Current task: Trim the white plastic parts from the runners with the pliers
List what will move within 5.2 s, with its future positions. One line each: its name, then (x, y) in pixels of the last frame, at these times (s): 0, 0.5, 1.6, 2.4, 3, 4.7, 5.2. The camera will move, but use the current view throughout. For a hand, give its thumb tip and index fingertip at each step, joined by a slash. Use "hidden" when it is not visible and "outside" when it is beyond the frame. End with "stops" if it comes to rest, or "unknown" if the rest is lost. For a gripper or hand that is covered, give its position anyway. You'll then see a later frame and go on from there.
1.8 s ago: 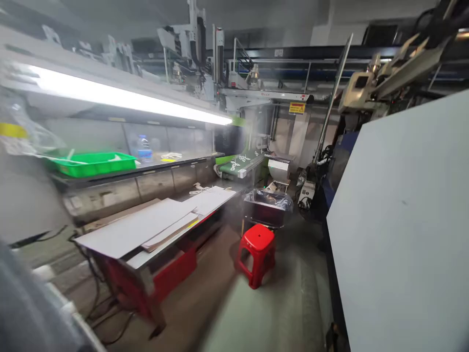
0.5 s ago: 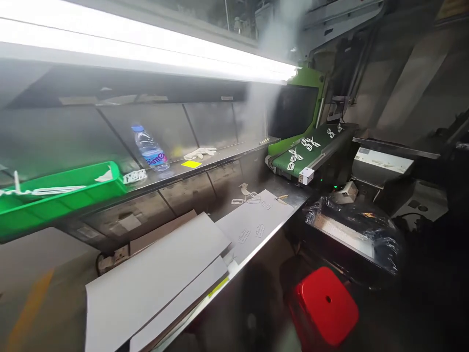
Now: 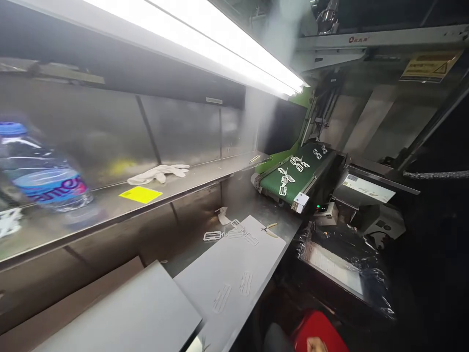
white plastic molded frame with runner: (284, 180) (284, 180) (277, 201) (240, 236) (251, 229) (254, 229) (246, 225)
white plastic runner with two frames: (223, 235) (223, 235) (236, 251) (223, 236) stops
right hand: (280, 317)/(282, 320) (292, 184)/(294, 182) (288, 204)/(289, 202) (259, 214)/(258, 204) (263, 209)/(263, 202) (264, 206)/(268, 212) (269, 234)/(267, 225)

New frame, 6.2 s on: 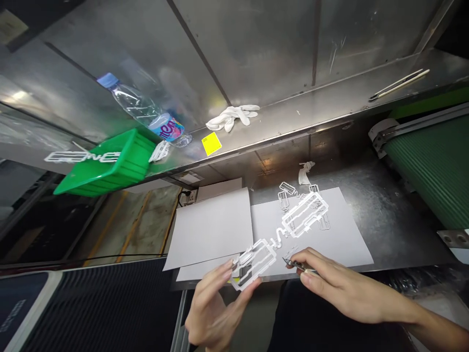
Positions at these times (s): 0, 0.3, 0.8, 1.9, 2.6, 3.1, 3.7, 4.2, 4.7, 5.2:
small pliers with beige handles: (299, 266) (300, 262) (304, 258) (305, 234) (286, 226) (298, 254) (295, 258) (293, 254) (299, 265) (307, 261)
white plastic molded frame with runner: (280, 238) (290, 238) (297, 236) (294, 233) (275, 239) (250, 265) (244, 273) (235, 275) (234, 270) (232, 281)
white plastic rectangular frame: hidden hidden hidden (237, 248) (228, 253) stops
left hand: (252, 274)/(228, 274) (257, 277)/(237, 281) (263, 273)/(247, 276) (240, 248)/(228, 249) (280, 253)/(272, 244) (260, 257)/(260, 252) (265, 263)/(266, 256) (270, 275)/(255, 245) (263, 312)/(241, 271) (259, 303)/(231, 266)
right hand: (302, 276)/(289, 267) (296, 267)/(284, 264) (294, 258)/(303, 275) (303, 244)/(304, 238) (284, 233)/(286, 231) (291, 256)/(300, 267) (287, 260)/(298, 274) (291, 255)/(299, 272) (299, 248)/(300, 282) (304, 262)/(307, 271)

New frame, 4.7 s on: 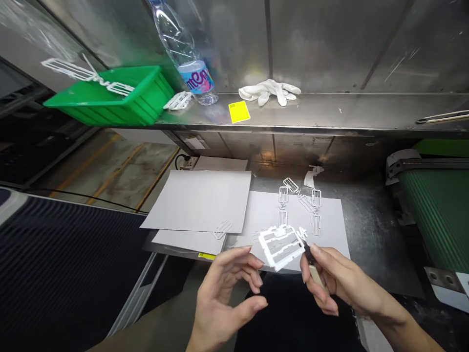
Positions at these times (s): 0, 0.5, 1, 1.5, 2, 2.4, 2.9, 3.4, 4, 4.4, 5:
small pliers with beige handles: (311, 262) (323, 260) (336, 308) (335, 299) (306, 238) (307, 232) (338, 234) (344, 237) (338, 252) stops
white plastic molded frame with runner: (281, 245) (282, 257) hidden (265, 351) (286, 240) (277, 241) (208, 230) (215, 235) stops
left hand: (264, 299)/(250, 251) (260, 288)/(241, 243) (268, 301)/(259, 286) (271, 308)/(262, 293) (284, 247)/(280, 233) (279, 244)/(271, 232) (216, 231)/(205, 228) (233, 245)/(230, 240) (302, 310)/(334, 300) (299, 332)/(328, 326) outside/(256, 307)
right hand: (310, 245)/(302, 279) (315, 261)/(314, 270) (319, 293)/(323, 286) (322, 271)/(325, 277) (300, 239)/(307, 247) (301, 233)/(309, 241) (334, 237)/(337, 233) (332, 229)/(342, 216) (301, 306)/(263, 285) (299, 328)/(259, 315) (306, 330)/(289, 344)

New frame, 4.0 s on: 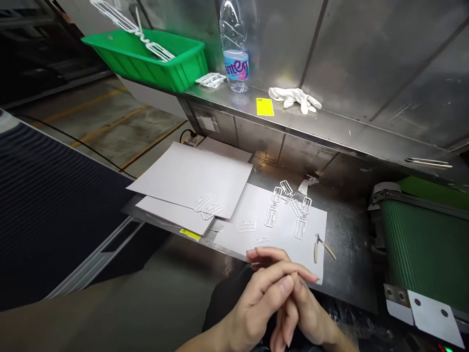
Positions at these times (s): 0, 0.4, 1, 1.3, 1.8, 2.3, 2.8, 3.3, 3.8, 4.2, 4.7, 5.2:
left hand: (289, 278)/(314, 278) (286, 291)/(309, 290) (202, 281)/(262, 256) (203, 272)/(259, 257) (202, 276)/(256, 254) (201, 279)/(255, 258) (197, 289)/(255, 263) (198, 286)/(253, 264) (196, 285)/(248, 265) (197, 285)/(247, 267) (200, 290)/(251, 268) (204, 282)/(248, 266)
right hand: (289, 275)/(258, 255) (287, 287)/(253, 274) (293, 287)/(279, 293) (293, 279)/(281, 292) (290, 273)/(278, 288) (292, 276)/(274, 299) (292, 270)/(272, 305) (293, 274)/(268, 307) (294, 281)/(255, 302) (293, 285)/(257, 292) (291, 288)/(258, 293) (290, 274)/(251, 298)

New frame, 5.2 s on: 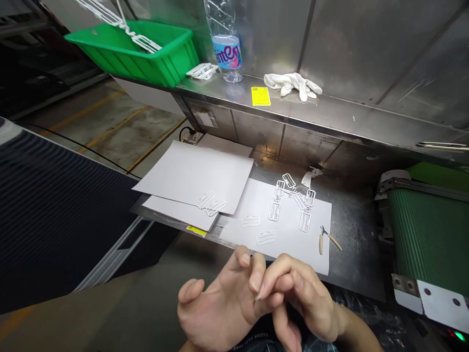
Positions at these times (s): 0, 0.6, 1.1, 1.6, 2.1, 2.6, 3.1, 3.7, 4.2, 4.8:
left hand: (199, 283)/(244, 265) (202, 294)/(242, 263) (246, 296)/(240, 252) (252, 291)/(244, 256) (247, 294)/(237, 265) (251, 292)/(240, 268) (250, 284)/(242, 268) (249, 272)/(259, 259) (252, 275)/(268, 269) (250, 274)/(267, 271)
right hand: (290, 270)/(251, 295) (285, 270)/(256, 297) (256, 290)/(240, 281) (263, 287)/(238, 289) (265, 292)/(237, 288) (261, 279)/(236, 294) (258, 275)/(239, 284) (265, 281)/(293, 252) (264, 285)/(289, 261) (263, 284)/(290, 263)

